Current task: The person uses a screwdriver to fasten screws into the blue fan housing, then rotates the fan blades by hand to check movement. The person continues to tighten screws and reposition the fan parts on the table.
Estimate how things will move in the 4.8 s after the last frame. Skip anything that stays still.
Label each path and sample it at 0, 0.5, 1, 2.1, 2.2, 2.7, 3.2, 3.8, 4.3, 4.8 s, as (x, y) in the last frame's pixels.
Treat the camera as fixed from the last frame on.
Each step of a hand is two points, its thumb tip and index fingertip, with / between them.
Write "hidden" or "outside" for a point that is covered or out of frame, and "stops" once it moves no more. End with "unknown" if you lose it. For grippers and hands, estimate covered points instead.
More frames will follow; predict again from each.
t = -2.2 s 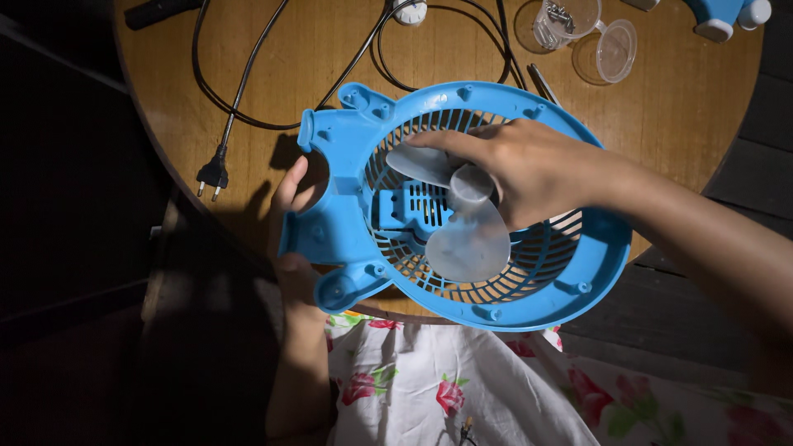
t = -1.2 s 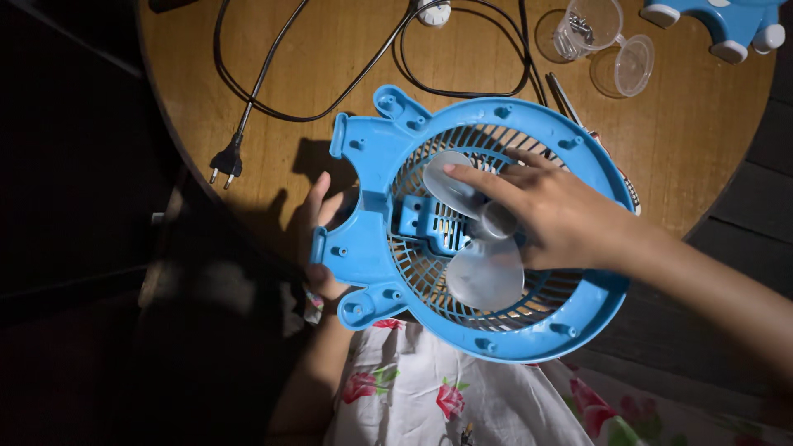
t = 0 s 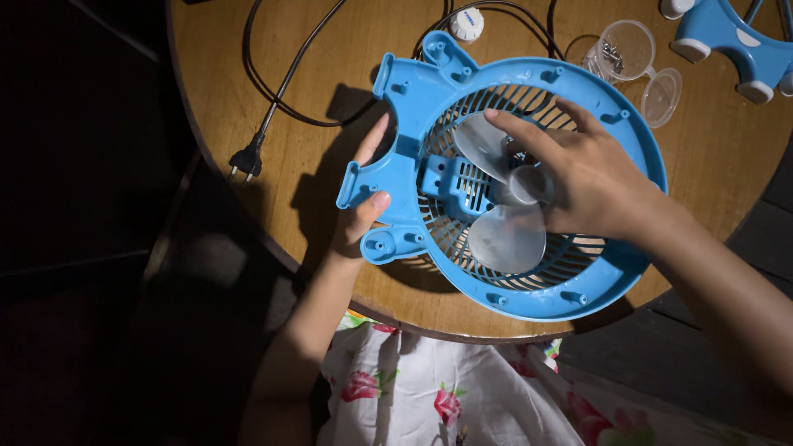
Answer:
blue fan housing: (518, 188) (517, 185) (515, 181) (520, 175) (521, 175) (524, 175) (524, 174) (522, 209) (526, 198) (536, 194)
translucent three-blade propeller: (528, 185) (528, 182) (525, 179) (525, 177) (524, 179) (528, 177) (527, 172) (543, 189) (543, 189) (559, 177)
left hand: (386, 199)/(390, 115) (382, 195)/(390, 116) (378, 195)/(386, 115) (384, 197)/(385, 115) (386, 199)/(384, 115) (388, 201)/(384, 118) (387, 202)/(383, 118) (471, 360)/(396, 261) (440, 365)/(447, 360) (551, 190)/(624, 206)
right hand: (511, 218)/(493, 111) (514, 216)/(490, 111) (517, 221)/(496, 109) (516, 215)/(497, 108) (521, 212)/(495, 109) (529, 212)/(500, 109) (528, 210)/(500, 110) (658, 223)/(703, 172) (684, 119)/(663, 81) (682, 159)/(688, 72)

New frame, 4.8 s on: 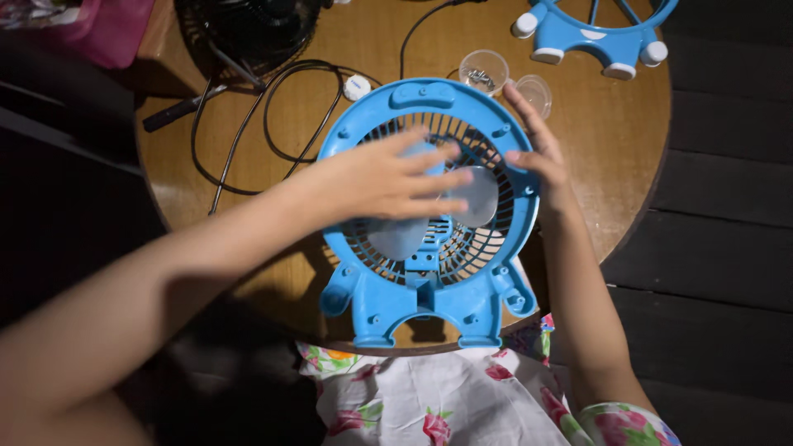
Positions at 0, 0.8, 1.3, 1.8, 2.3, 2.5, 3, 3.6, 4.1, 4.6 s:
blue fan housing: (428, 211) (430, 204) (429, 196) (429, 197) (427, 201) (425, 200) (424, 200) (421, 199) (418, 196) (417, 192)
translucent three-blade propeller: (428, 192) (420, 194) (419, 182) (418, 183) (418, 185) (416, 185) (417, 183) (412, 185) (415, 185) (401, 181)
left hand: (418, 203)/(470, 201) (400, 217)/(493, 217) (402, 203)/(508, 191) (409, 197)/(505, 195) (405, 197)/(506, 185) (406, 194)/(507, 189) (405, 191)/(505, 192) (406, 194)/(499, 195) (407, 194)/(504, 193) (421, 195)/(488, 190)
right hand: (517, 154)/(508, 89) (517, 181)/(520, 114) (521, 161)/(514, 116) (521, 162)/(511, 120) (520, 162)/(512, 123) (517, 163)/(511, 123) (517, 165)/(511, 125) (514, 167)/(509, 126) (514, 165)/(508, 124) (511, 172)/(504, 121)

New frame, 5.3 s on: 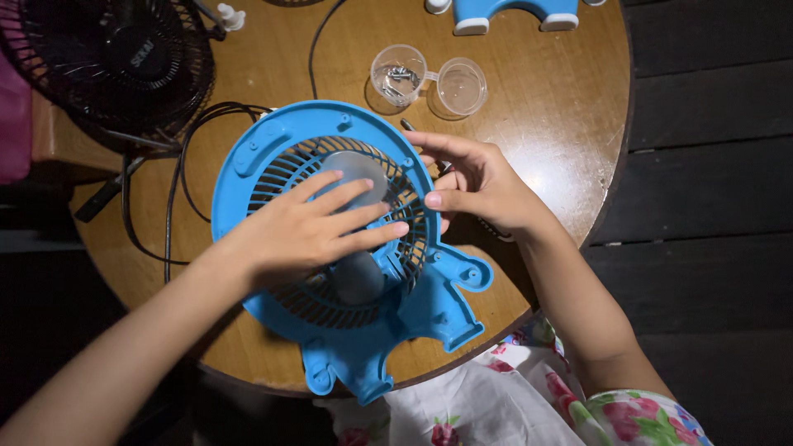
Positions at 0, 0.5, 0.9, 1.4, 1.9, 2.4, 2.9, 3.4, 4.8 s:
blue fan housing: (341, 239) (347, 244) (347, 244) (349, 248) (346, 251) (355, 244) (369, 255) (354, 258) (363, 271)
translucent three-blade propeller: (325, 228) (329, 236) (333, 237) (338, 237) (337, 239) (340, 240) (340, 240) (342, 242) (353, 268)
left hand: (344, 246)/(407, 230) (355, 255)/(403, 237) (363, 253)/(422, 236) (349, 252)/(430, 230) (356, 253)/(429, 229) (248, 275)/(155, 199) (261, 303)/(218, 267) (266, 319)/(226, 277) (310, 253)/(323, 193)
right hand: (430, 201)/(409, 137) (429, 204)/(407, 147) (429, 204)/(410, 148) (420, 189)/(403, 150) (423, 184)/(406, 143) (424, 180)/(415, 129) (430, 189)/(433, 135) (350, 305)/(309, 198) (370, 313)/(346, 210)

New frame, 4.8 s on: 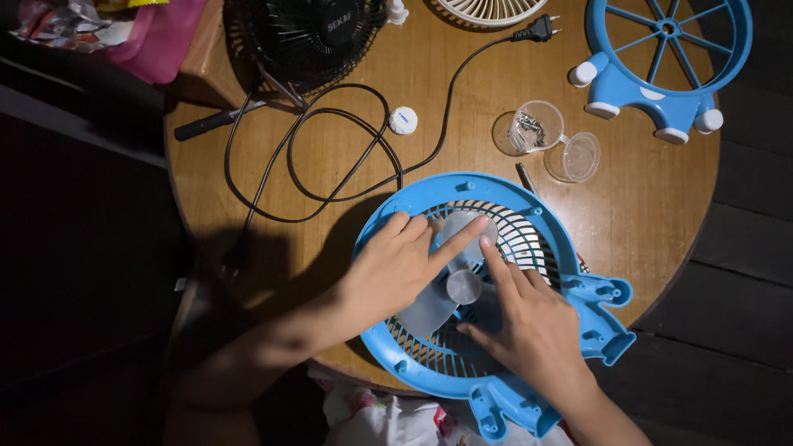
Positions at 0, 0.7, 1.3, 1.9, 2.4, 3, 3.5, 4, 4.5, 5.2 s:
blue fan housing: (483, 297) (485, 296) (483, 300) (461, 278) stops
translucent three-blade propeller: (463, 286) (471, 285) (467, 293) (450, 274) (450, 277) (450, 278) (452, 278) (450, 275) (449, 279) (445, 288)
left hand: (426, 257)/(482, 214) (417, 268)/(483, 219) (425, 248)/(488, 229) (403, 248)/(456, 214) (401, 251)/(452, 215) (398, 252)/(451, 218) (401, 253)/(452, 218) (401, 254)/(452, 217) (406, 253)/(454, 217) (399, 263)/(443, 234)
right hand: (463, 334)/(487, 234) (471, 337)/(501, 230) (561, 307)/(605, 245) (546, 262)/(562, 217) (478, 324)/(470, 240) (479, 324)/(473, 245) (477, 326)/(470, 234) (585, 268)/(614, 238) (572, 270)/(598, 235) (575, 266)/(604, 240)

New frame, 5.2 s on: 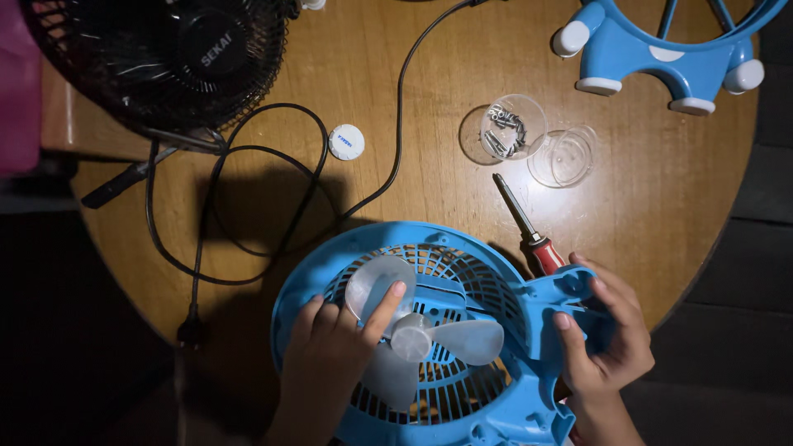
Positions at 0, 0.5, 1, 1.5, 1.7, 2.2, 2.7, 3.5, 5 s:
translucent three-blade propeller: (410, 342) (416, 346) (419, 359) (420, 353) (417, 353) (418, 357) stops
left hand: (356, 318)/(399, 284) (356, 316)/(391, 268) (344, 311)/(395, 259) (352, 303)/(401, 255) (352, 300)/(404, 256) (350, 297)/(397, 254) (348, 302)/(393, 255) (355, 303)/(391, 268) (353, 306)/(394, 264)
right hand: (558, 306)/(592, 278) (561, 285)/(587, 257) (556, 270)/(588, 229) (553, 266)/(579, 229) (553, 266)/(580, 229) (478, 370)/(490, 331) (441, 355)/(442, 299) (442, 359)/(443, 302) (664, 219)/(689, 190)

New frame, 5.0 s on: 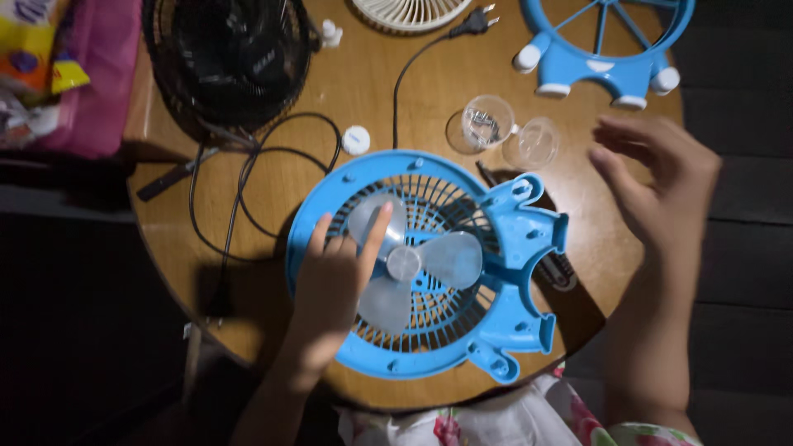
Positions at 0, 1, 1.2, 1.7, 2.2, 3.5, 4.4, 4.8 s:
blue fan housing: (419, 265) (417, 243) (417, 243) (407, 255) (409, 259) (408, 263) (413, 263) (414, 257)
translucent three-blade propeller: (404, 263) (401, 237) (401, 237) (398, 244) (400, 250) (399, 254) (402, 256) (400, 249)
small silver screw: hidden hidden (513, 110) (455, 348) (449, 343) (449, 344) (586, 310) (571, 292)
left hand: (356, 254)/(388, 205) (382, 284)/(390, 208) (424, 298)/(455, 208) (412, 284)/(457, 209) (412, 272)/(464, 209) (415, 273)/(461, 212) (412, 272)/(457, 209) (429, 311)/(443, 214)
right hand: (583, 146)/(594, 121) (506, 112)/(509, 98) (528, 113)/(532, 98) (465, 350)/(470, 338) (461, 345)/(466, 333) (459, 346)/(463, 333) (584, 310)/(583, 297) (575, 293)/(582, 285)

